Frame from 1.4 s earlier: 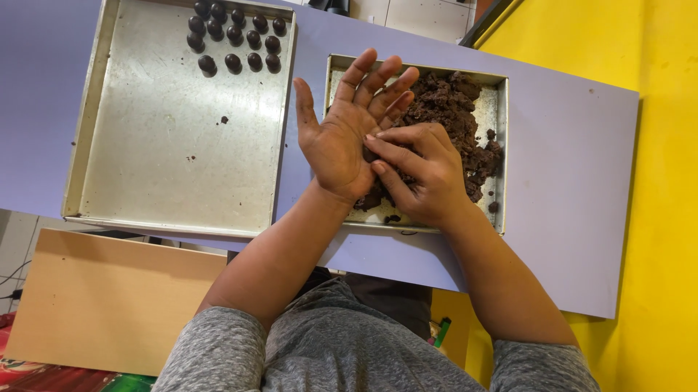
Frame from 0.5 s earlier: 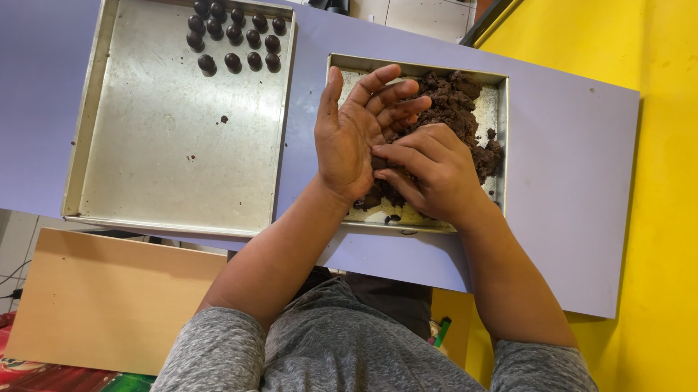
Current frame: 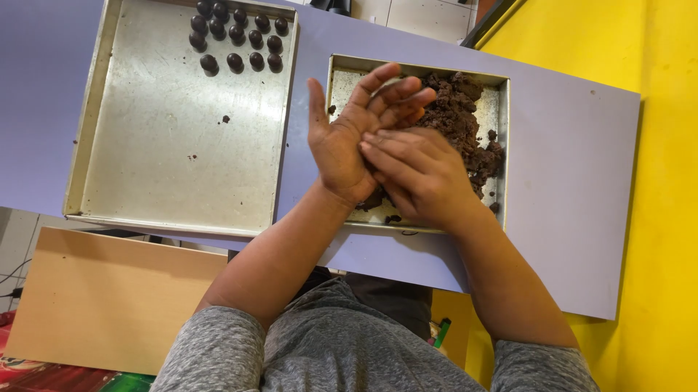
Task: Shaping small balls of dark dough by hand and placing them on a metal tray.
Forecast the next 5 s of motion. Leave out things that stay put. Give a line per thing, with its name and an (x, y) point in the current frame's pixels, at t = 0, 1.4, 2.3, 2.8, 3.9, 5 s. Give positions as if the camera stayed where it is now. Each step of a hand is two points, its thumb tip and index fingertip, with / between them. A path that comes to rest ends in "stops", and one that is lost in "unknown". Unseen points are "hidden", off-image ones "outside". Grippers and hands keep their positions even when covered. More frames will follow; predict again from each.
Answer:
left hand: (308, 84)/(396, 72) (270, 99)/(345, 56) (271, 90)/(345, 53) (323, 85)/(407, 81) (289, 89)/(371, 64) (286, 92)/(364, 63)
right hand: (377, 168)/(363, 148) (373, 182)/(360, 145) (373, 182)/(365, 144) (369, 194)/(366, 133) (365, 199)/(355, 148) (365, 198)/(354, 148)

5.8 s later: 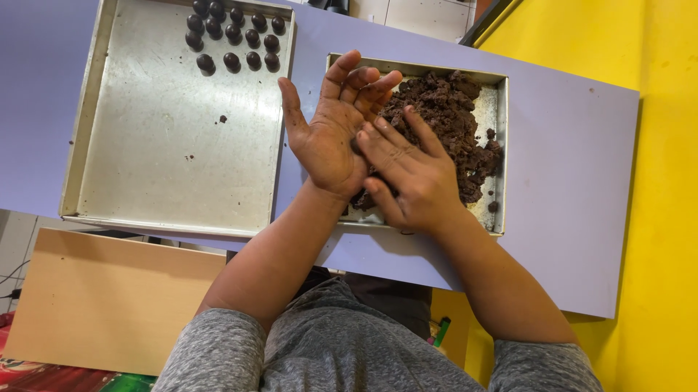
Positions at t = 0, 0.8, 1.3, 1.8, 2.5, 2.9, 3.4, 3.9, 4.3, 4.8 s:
left hand: (282, 87)/(358, 61) (285, 85)/(362, 62) (286, 86)/(363, 63) (296, 87)/(377, 61) (302, 83)/(386, 61) (312, 86)/(389, 48) (300, 86)/(380, 46) (284, 86)/(369, 42) (289, 84)/(372, 46) (293, 85)/(378, 46)
right hand: (369, 178)/(359, 137) (370, 174)/(359, 145) (390, 167)/(376, 146) (356, 202)/(351, 137) (373, 187)/(375, 118) (372, 206)/(355, 143) (358, 207)/(356, 144) (367, 182)/(364, 131) (360, 207)/(344, 160) (369, 197)/(357, 142)

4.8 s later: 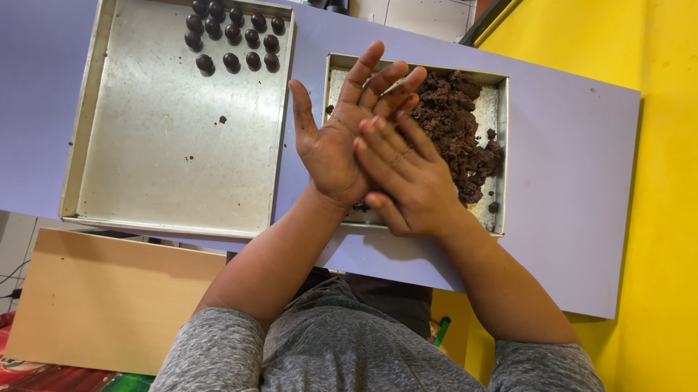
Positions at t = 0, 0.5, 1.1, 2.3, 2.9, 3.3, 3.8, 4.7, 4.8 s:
left hand: (293, 86)/(379, 48) (287, 87)/(369, 46) (279, 89)/(358, 45) (283, 91)/(363, 51) (281, 90)/(360, 51) (280, 87)/(358, 49) (295, 83)/(370, 57) (286, 88)/(366, 52) (283, 87)/(361, 52)
right hand: (369, 199)/(357, 144) (368, 184)/(356, 145) (380, 171)/(371, 140) (358, 207)/(346, 156) (378, 183)/(364, 149) (381, 174)/(368, 141) (361, 189)/(355, 145) (361, 183)/(355, 142) (379, 165)/(366, 141)

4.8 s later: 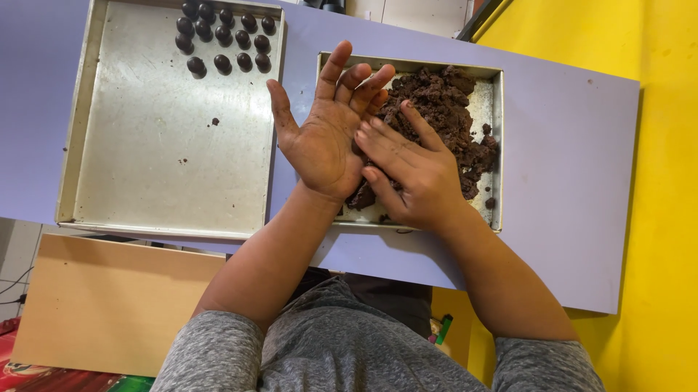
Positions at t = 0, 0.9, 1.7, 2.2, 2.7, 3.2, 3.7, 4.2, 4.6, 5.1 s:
dark dough ball: (358, 146) hidden hidden (357, 142) (355, 144) (353, 145) (358, 157) (372, 164) (408, 140) (382, 144)
left hand: (271, 88)/(348, 50) (268, 90)/(341, 51) (269, 90)/(341, 52) (269, 87)/(341, 51) (273, 85)/(345, 53) (263, 88)/(339, 47) (286, 84)/(378, 53) (313, 80)/(382, 63) (399, 137)/(407, 123) (386, 158)/(387, 138)
right hand: (369, 163)/(356, 139) (360, 202)/(346, 161) (355, 196)/(344, 157) (366, 164)/(362, 131) (360, 198)/(345, 155) (364, 182)/(357, 140) (367, 161)/(361, 153) (369, 166)/(374, 154) (400, 144)/(426, 139) (390, 155)/(408, 129)

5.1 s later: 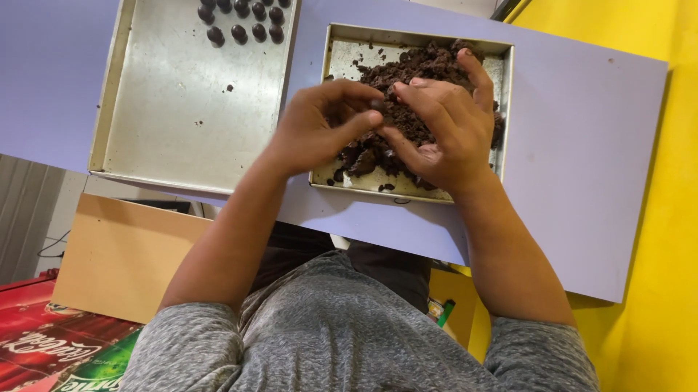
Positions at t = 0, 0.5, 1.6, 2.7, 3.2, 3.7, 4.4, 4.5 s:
dark dough ball: (377, 106) (186, 29) (186, 32) hidden hidden hidden (180, 34) (180, 34)
left hand: (380, 120)/(383, 101) (193, 39)/(185, 34) (186, 30)/(165, 25) (187, 19)/(185, 20) unknown
right hand: (383, 115)/(398, 88) (386, 107)/(390, 93) (401, 111)/(392, 106) (402, 116)/(392, 109) (411, 113)/(399, 107) (408, 112)/(398, 109) (406, 112)/(395, 109) (414, 110)/(401, 106)

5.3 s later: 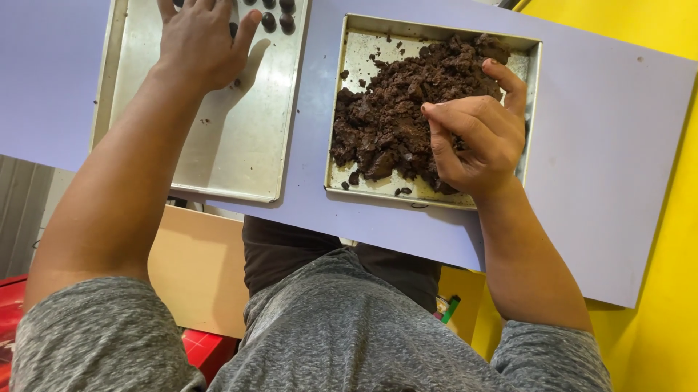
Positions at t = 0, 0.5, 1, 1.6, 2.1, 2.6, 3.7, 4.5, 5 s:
dark dough ball: hidden (216, 46) hidden hidden (202, 33) stops
dark dough ball: (233, 29) (217, 4) stops
left hand: (257, 13)/outside (242, 38)/(221, 8) (252, 48)/(226, 8) (278, 36)/outside (479, 93)/(521, 41) (398, 38)/(459, 44) (384, 38)/(446, 47) (391, 39)/(447, 51) (389, 42)/(447, 53)
right hand: (441, 115)/(427, 111) (438, 116)/(425, 113) (438, 117)/(424, 112) (414, 114)/(415, 90) (457, 114)/(458, 91) (453, 115)/(446, 92) (421, 114)/(426, 97) (428, 123)/(432, 110) (438, 132)/(428, 111)

